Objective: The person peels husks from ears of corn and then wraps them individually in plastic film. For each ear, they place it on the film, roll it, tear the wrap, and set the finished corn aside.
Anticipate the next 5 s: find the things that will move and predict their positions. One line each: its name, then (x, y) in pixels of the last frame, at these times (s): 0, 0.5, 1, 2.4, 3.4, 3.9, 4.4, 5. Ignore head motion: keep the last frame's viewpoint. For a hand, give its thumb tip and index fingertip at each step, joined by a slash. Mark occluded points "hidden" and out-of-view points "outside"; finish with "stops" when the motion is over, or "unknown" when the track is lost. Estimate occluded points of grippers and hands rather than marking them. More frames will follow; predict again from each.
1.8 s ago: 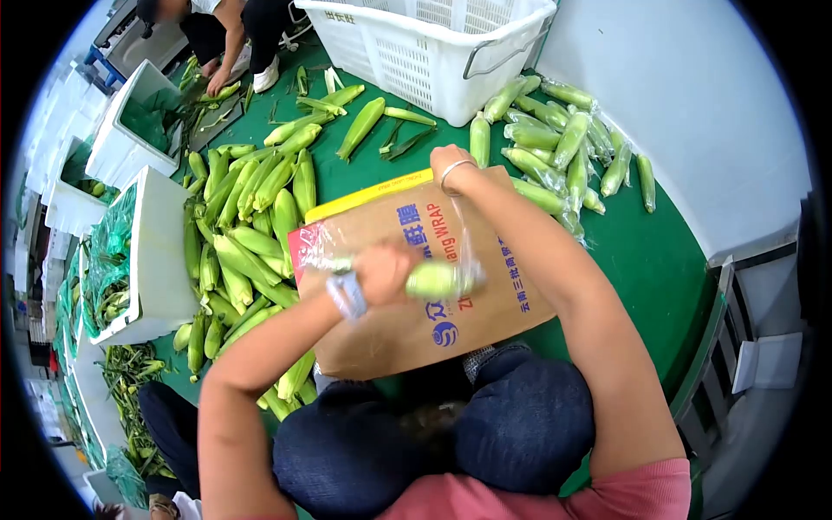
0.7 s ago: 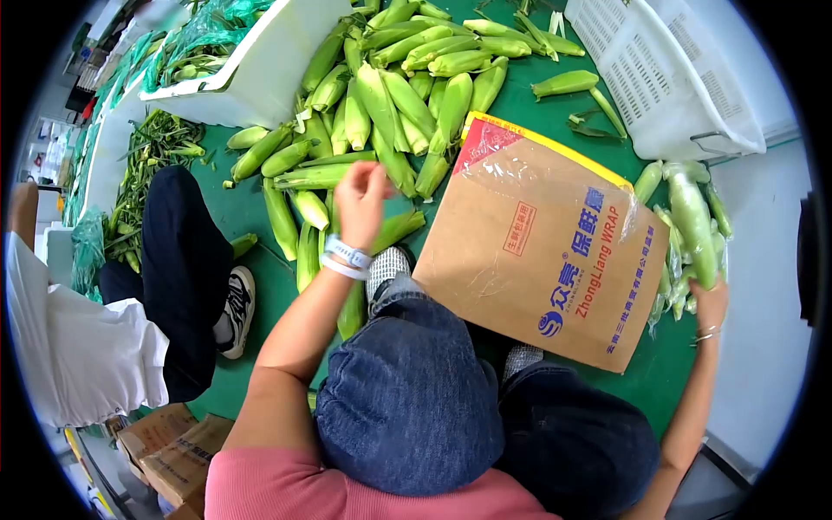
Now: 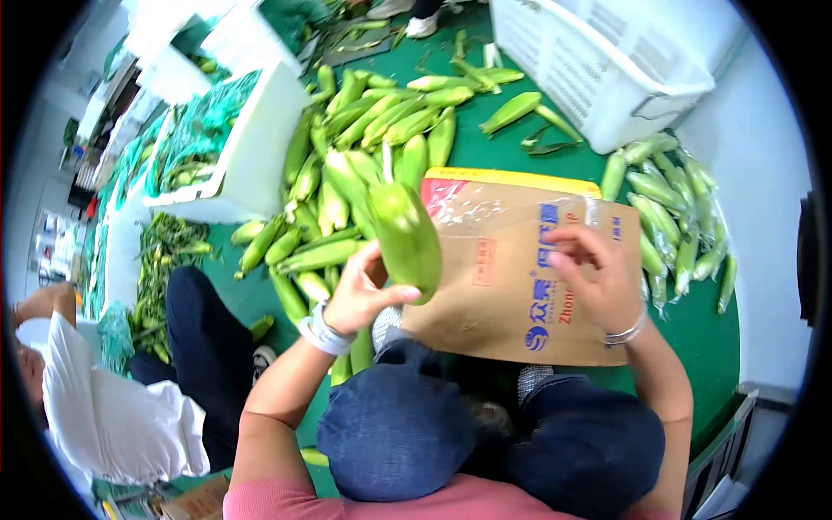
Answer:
ear of corn: (404, 239) (530, 288) (521, 292) (561, 189) (514, 232) (502, 257) (524, 282) (471, 239)
left hand: (418, 296)/(414, 241) (510, 320)/(524, 258) (529, 292)/(507, 292) (524, 207)/(531, 168) (395, 264)/(386, 266) (522, 320)/(535, 270) (497, 290)/(517, 263) (459, 206)/(478, 201)
right hand: (559, 258)/(559, 244) (585, 301)/(593, 308) (545, 294)/(546, 302) (601, 253)/(597, 257) (525, 255)/(524, 215) (512, 213)/(515, 197) (569, 199)/(563, 185) (475, 300)/(468, 273)

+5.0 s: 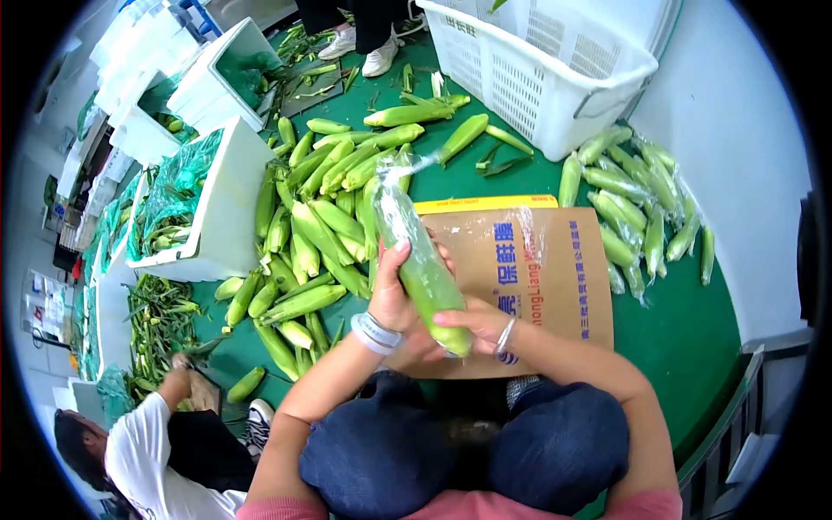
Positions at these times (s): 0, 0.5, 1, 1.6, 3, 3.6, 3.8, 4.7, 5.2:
ear of corn: (422, 270) (517, 258) (608, 212) hidden hidden hidden hidden hidden hidden
ear of corn: (306, 303) (306, 303) (308, 282) (503, 222) (487, 242) (390, 368) (418, 294) (653, 189) hidden
ear of corn: hidden hidden hidden hidden hidden hidden hidden (263, 291) (358, 187)
left hand: (403, 243)/(424, 235) (385, 254)/(400, 265) (304, 303)/(291, 280) (482, 242)/(489, 203) (503, 278)/(501, 229) (382, 376)/(410, 364) (418, 288)/(431, 275) (276, 297)/(259, 281) (300, 194)/(315, 189)
right hand: (436, 326)/(429, 301) (558, 268)/(557, 238) (606, 230)/(616, 223) (596, 215)/(590, 225) (509, 195)/(514, 188) (524, 237)/(528, 218) (469, 313)/(458, 289) (668, 215)/(676, 213) (538, 252)/(555, 262)

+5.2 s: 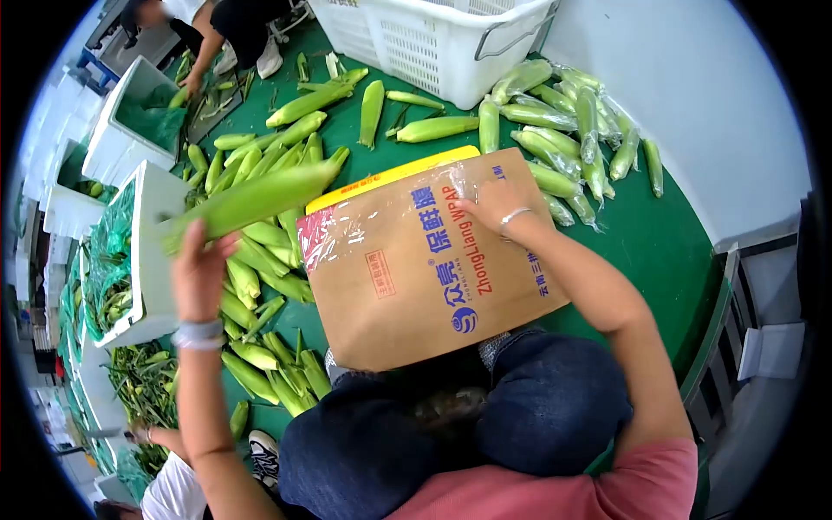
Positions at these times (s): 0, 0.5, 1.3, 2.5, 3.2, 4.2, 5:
ear of corn: (254, 201) (388, 187) (414, 320) (329, 278) (539, 142) hidden hidden
ear of corn: hidden hidden hidden (229, 332) (229, 332) (418, 190) (412, 330)
left hand: (199, 229)/(214, 217) (341, 192)/(357, 199) (395, 346)/(391, 351) (313, 265)/(338, 240) (249, 306)/(247, 300) (395, 218)/(393, 181) (355, 328)/(369, 341)
right hand: (465, 209)/(486, 213) (431, 166)/(425, 158) (441, 322)/(425, 295) (375, 323)/(363, 297) (579, 179)/(590, 156) (487, 146)/(480, 152) (457, 335)/(434, 304)

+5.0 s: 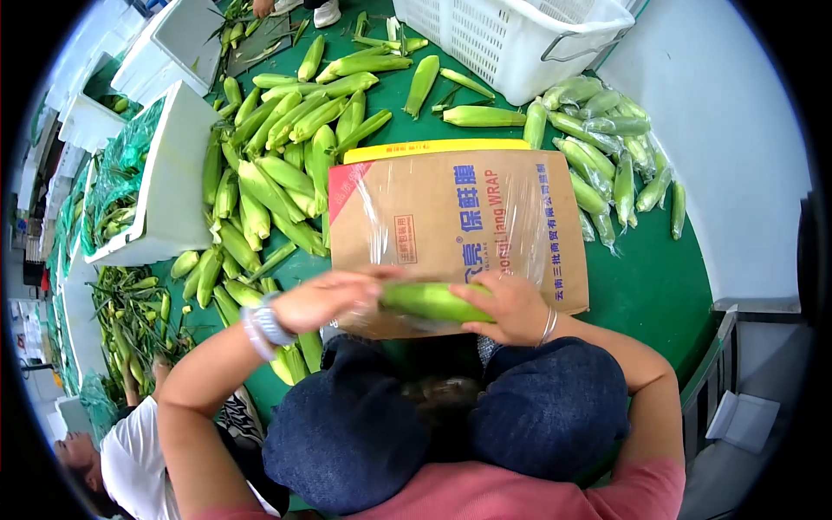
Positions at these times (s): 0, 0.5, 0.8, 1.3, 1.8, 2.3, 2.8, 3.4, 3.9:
ear of corn: (433, 302) (467, 175) (465, 252) (379, 225) (382, 211) (408, 281) hidden hidden hidden
left hand: (377, 287)/(385, 304) (468, 224)/(460, 166) (432, 267)/(447, 239) (371, 214)/(390, 199) (306, 165)/(322, 169) (399, 282)/(383, 239) outside/(460, 492) (602, 514)/(611, 482) outside/(664, 509)
right hand: (473, 318)/(458, 281) (474, 120)/(481, 118) (493, 150)/(488, 142) (405, 271)/(390, 256) (481, 213)/(483, 204) (455, 301)/(458, 291) (520, 178)/(518, 183) outside/(296, 512) outside

